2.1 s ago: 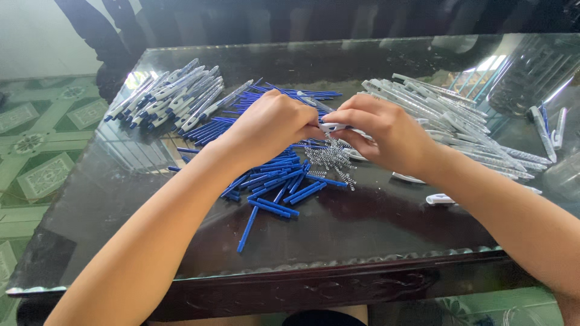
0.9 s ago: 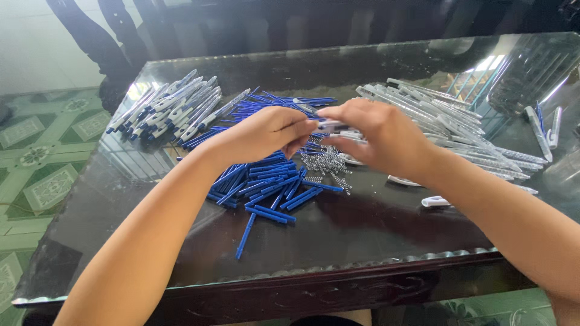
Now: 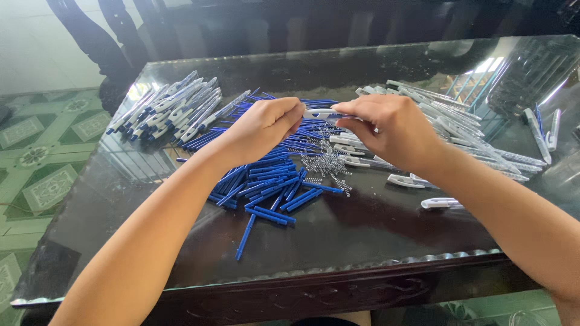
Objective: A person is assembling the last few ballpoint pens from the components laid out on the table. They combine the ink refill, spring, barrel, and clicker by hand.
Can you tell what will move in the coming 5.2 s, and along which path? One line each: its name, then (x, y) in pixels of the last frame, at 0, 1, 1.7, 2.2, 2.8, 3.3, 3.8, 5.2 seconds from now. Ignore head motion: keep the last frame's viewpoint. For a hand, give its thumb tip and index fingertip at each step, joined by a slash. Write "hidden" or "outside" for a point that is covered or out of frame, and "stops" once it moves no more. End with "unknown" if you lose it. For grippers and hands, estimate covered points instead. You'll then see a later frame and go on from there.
clear pen with white clip: (333, 114) (202, 62) hidden hidden hidden hidden hidden hidden
clear pen barrel with white clip: hidden hidden hidden (366, 109) (341, 135) (341, 132) (350, 120) (351, 119)
blue plastic clicker: (306, 113) (167, 70) hidden hidden hidden hidden hidden hidden
left hand: (299, 108)/(294, 133) (182, 68)/(180, 68) (234, 106)/(233, 97) (310, 157)/(307, 150) (311, 137)/(314, 137) (318, 122)/(313, 117) (303, 135)/(307, 133) (249, 109)/(249, 108)
right hand: (339, 121)/(333, 108) (352, 124)/(352, 90) (360, 134)/(366, 122) (358, 117)/(358, 116) (337, 139)/(329, 136) (336, 140)/(323, 132) (348, 119)/(330, 111) (351, 118)/(330, 107)

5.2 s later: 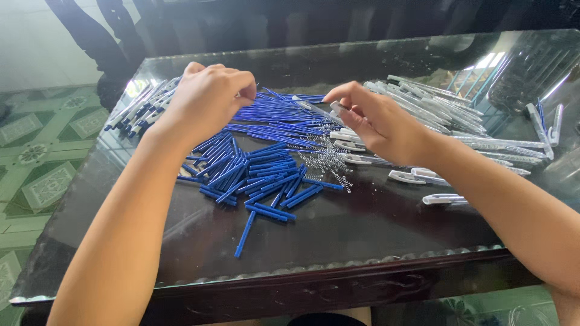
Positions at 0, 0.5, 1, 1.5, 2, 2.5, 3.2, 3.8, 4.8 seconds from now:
clear pen barrel with white clip: (348, 114) (344, 120) (343, 127) (343, 134) (342, 135) (343, 138) (344, 132) (345, 127) (339, 126)
blue plastic clicker: hidden hidden hidden hidden hidden hidden (262, 127) (264, 125) (309, 126)
thin blue ink refill: (257, 91) (294, 103) (303, 116) hidden hidden hidden hidden hidden hidden
left hand: (246, 104)/(246, 103) (273, 100)/(273, 106) (298, 114)/(288, 115) (234, 153)/(241, 142) (243, 134)/(245, 133) (251, 146)/(243, 149) (274, 138)/(273, 134) (272, 133)/(277, 129) (298, 133)/(298, 133)
right hand: (348, 112)/(327, 102) (337, 124)/(323, 108) (334, 132)/(316, 118) (332, 139)/(316, 134) (332, 139)/(317, 135) (329, 141)/(314, 137) (336, 130)/(323, 128) (339, 129)/(325, 125) (332, 129)/(324, 120)

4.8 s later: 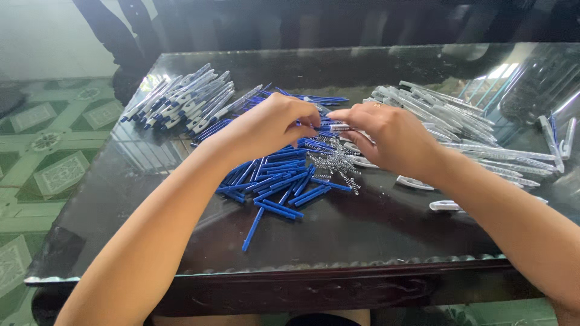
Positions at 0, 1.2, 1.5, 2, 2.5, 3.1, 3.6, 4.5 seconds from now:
clear pen barrel with white clip: (352, 129) (359, 135) (300, 99) (204, 95) hidden hidden hidden hidden
clear pen barrel with white clip: hidden hidden hidden hidden hidden (382, 144) (369, 126) (368, 106)
blue plastic clicker: (323, 128) (339, 131) (280, 123) (181, 110) hidden hidden hidden hidden
left hand: (311, 134)/(311, 134) (337, 137)/(323, 139) (264, 107)/(256, 109) (196, 108)/(183, 103) (238, 108)/(227, 96) (309, 141)/(307, 136) (310, 139)/(306, 138) (307, 112)/(307, 99)
right hand: (345, 132)/(338, 122) (350, 142)/(347, 126) (374, 150)/(367, 113) (412, 204)/(402, 177) (390, 165)/(390, 149) (378, 150)/(376, 149) (366, 133)/(361, 134) (374, 109)/(354, 107)

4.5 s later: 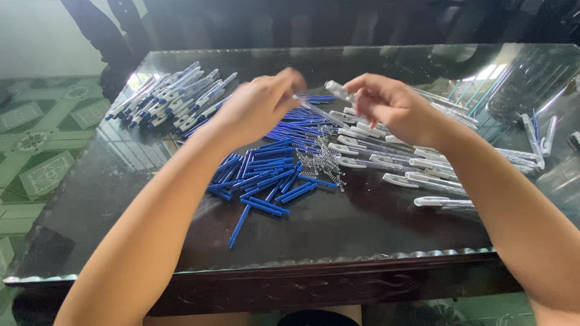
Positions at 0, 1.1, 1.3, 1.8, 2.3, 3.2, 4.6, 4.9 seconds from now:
clear pen barrel with white clip: (355, 99) (361, 116) (361, 116) (349, 131) (351, 131) (354, 118) (156, 78) (161, 82)
blue plastic clicker: hidden hidden hidden hidden (276, 142) (314, 116) hidden hidden
left hand: (296, 105)/(296, 92) (267, 101)/(268, 106) (269, 102)/(270, 107) (273, 147)/(269, 137) (272, 143)/(271, 142) (302, 126)/(303, 127) (151, 81)/(128, 90) (158, 84)/(134, 108)
right hand: (361, 102)/(342, 100) (357, 125)/(334, 121) (355, 125)/(331, 120) (342, 130)/(315, 127) (343, 134)/(318, 133) (338, 126)/(321, 106) (351, 139)/(353, 122) (350, 141)/(354, 127)

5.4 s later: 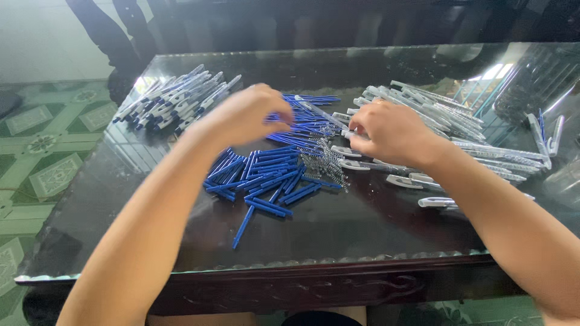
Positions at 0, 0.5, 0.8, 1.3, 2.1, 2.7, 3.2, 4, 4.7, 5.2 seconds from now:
clear pen barrel with white clip: (361, 137) (353, 126) (349, 131) (350, 128) (347, 116) (350, 119) (347, 125) (342, 122) (346, 115) (365, 119)
thin blue ink refill: hidden hidden hidden hidden hidden hidden (269, 121) (311, 113) hidden hidden
small metal spring: hidden hidden (310, 147) (320, 129) hidden hidden hidden hidden hidden hidden
left hand: (288, 130)/(285, 125) (309, 149)/(304, 144) (307, 150)/(306, 145) (314, 130)/(316, 130) (311, 94)/(304, 107) (263, 125)/(260, 121) (251, 126)/(250, 122) (300, 112)/(294, 116) (302, 88)/(278, 87) (280, 142)/(278, 141)
right hand: (350, 138)/(358, 135) (343, 123)/(340, 128) (338, 133)/(339, 133) (334, 135)/(330, 135) (335, 117)/(319, 87) (333, 124)/(323, 109) (332, 132)/(321, 122) (337, 123)/(317, 114) (337, 119)/(319, 109) (354, 126)/(336, 123)

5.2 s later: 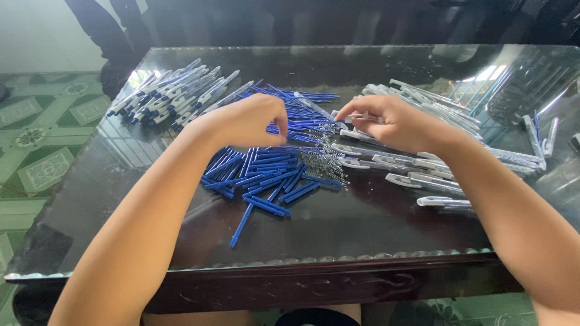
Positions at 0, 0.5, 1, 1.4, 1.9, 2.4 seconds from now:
clear pen barrel with white clip: (366, 118) (369, 113) (368, 113) (369, 112) (355, 116) (353, 121)
blue plastic clicker: hidden (272, 120) (271, 119) (270, 119) (320, 114) (321, 119)
left hand: (280, 139)/(278, 138) (282, 126)/(282, 127) (282, 126)/(282, 126) (288, 129)/(283, 126) (315, 113)/(319, 115) (316, 127)/(313, 125)
right hand: (355, 124)/(337, 121) (356, 114)/(336, 113) (356, 112)/(338, 112) (360, 117)/(341, 118) (342, 123)/(328, 102) (339, 128)/(326, 98)

